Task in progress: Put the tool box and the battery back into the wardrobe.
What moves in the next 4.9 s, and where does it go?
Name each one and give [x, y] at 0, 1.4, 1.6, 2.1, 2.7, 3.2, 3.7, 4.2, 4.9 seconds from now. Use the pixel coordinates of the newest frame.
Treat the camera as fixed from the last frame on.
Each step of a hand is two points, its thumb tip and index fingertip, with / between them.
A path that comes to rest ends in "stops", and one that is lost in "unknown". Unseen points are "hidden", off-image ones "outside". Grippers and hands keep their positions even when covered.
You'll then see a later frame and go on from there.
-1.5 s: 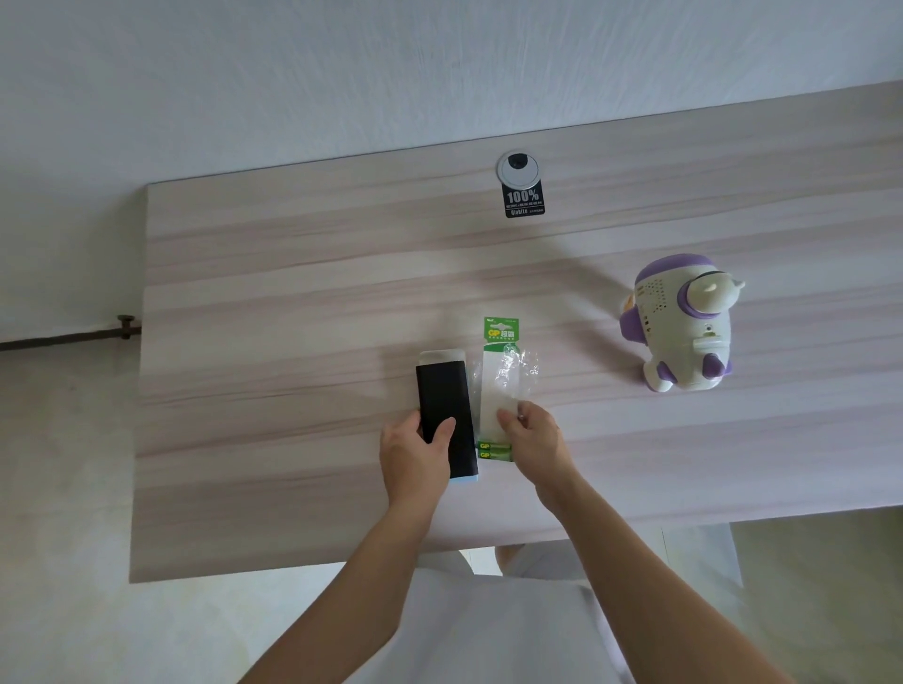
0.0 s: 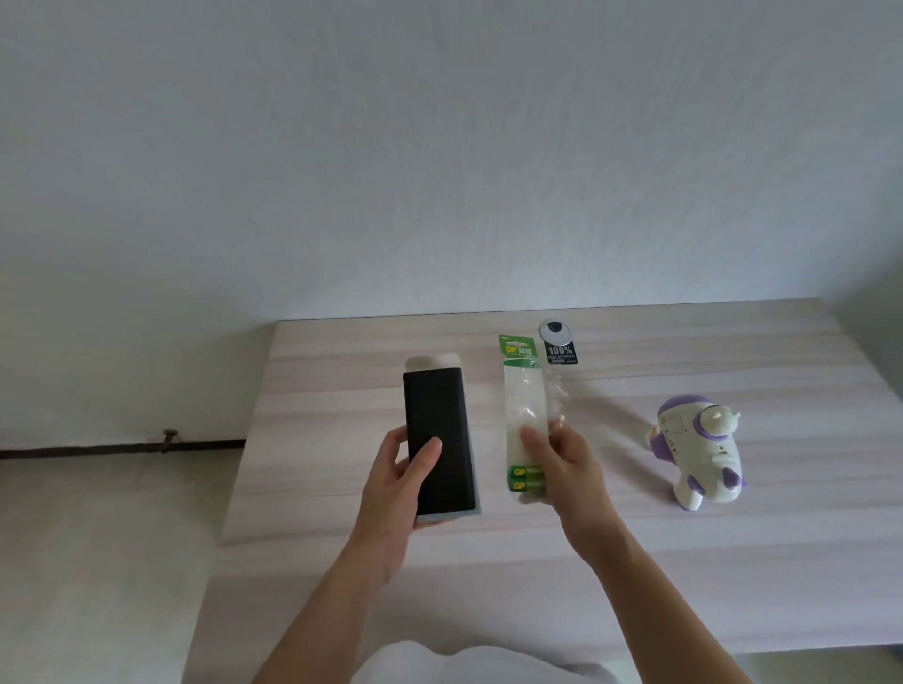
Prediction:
black rectangular tool box: [439, 440] outside outside hidden hidden hidden hidden hidden hidden
green and white battery pack: [525, 415] outside outside hidden hidden hidden hidden hidden hidden
light blue packaging box with white flap: [449, 436] outside outside hidden hidden hidden hidden hidden hidden
left hand: [442, 446]/[434, 430] outside outside unknown
right hand: [525, 432]/[520, 432] outside outside unknown

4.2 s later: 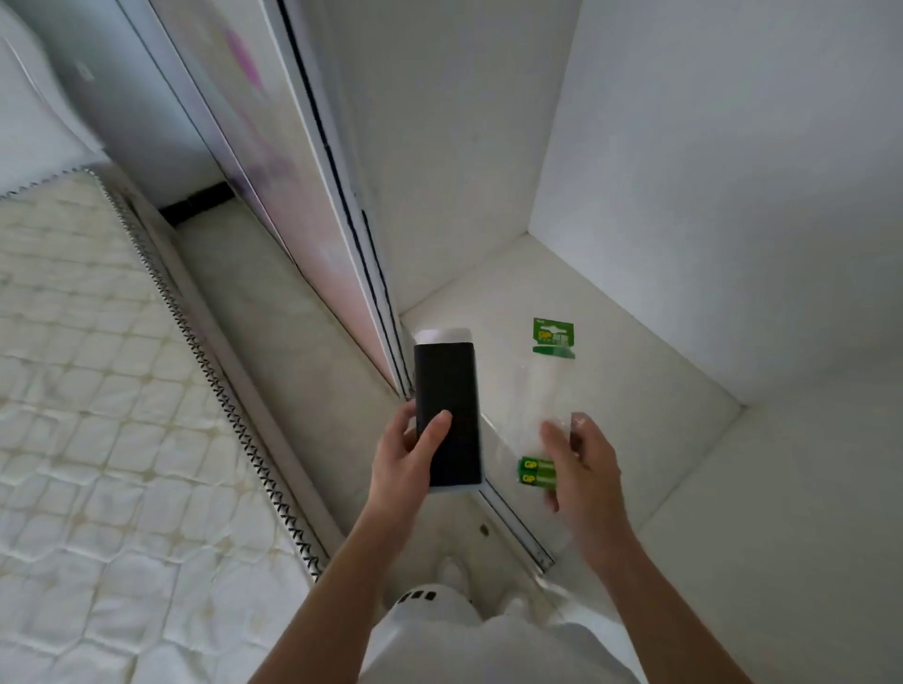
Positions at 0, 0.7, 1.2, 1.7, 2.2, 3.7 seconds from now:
black rectangular tool box: [449, 413] [523, 311] [524, 320] [529, 371] [537, 400] [514, 373]
green and white battery pack: [546, 403] [598, 330] [589, 357] [578, 411] [569, 423] [577, 422]
light blue packaging box with white flap: [453, 409] [530, 319] [528, 330] [531, 378] [536, 402] [539, 407]
left hand: [444, 419]/[441, 409] [519, 311]/[521, 308] [521, 320]/[525, 321] [530, 379]/[528, 369] [535, 406]/[527, 392] [513, 376]/[502, 366]
right hand: [545, 426]/[561, 454] [588, 344]/[589, 372] [577, 366]/[570, 383] [570, 423]/[566, 433] [561, 433]/[557, 442] [569, 431]/[580, 439]

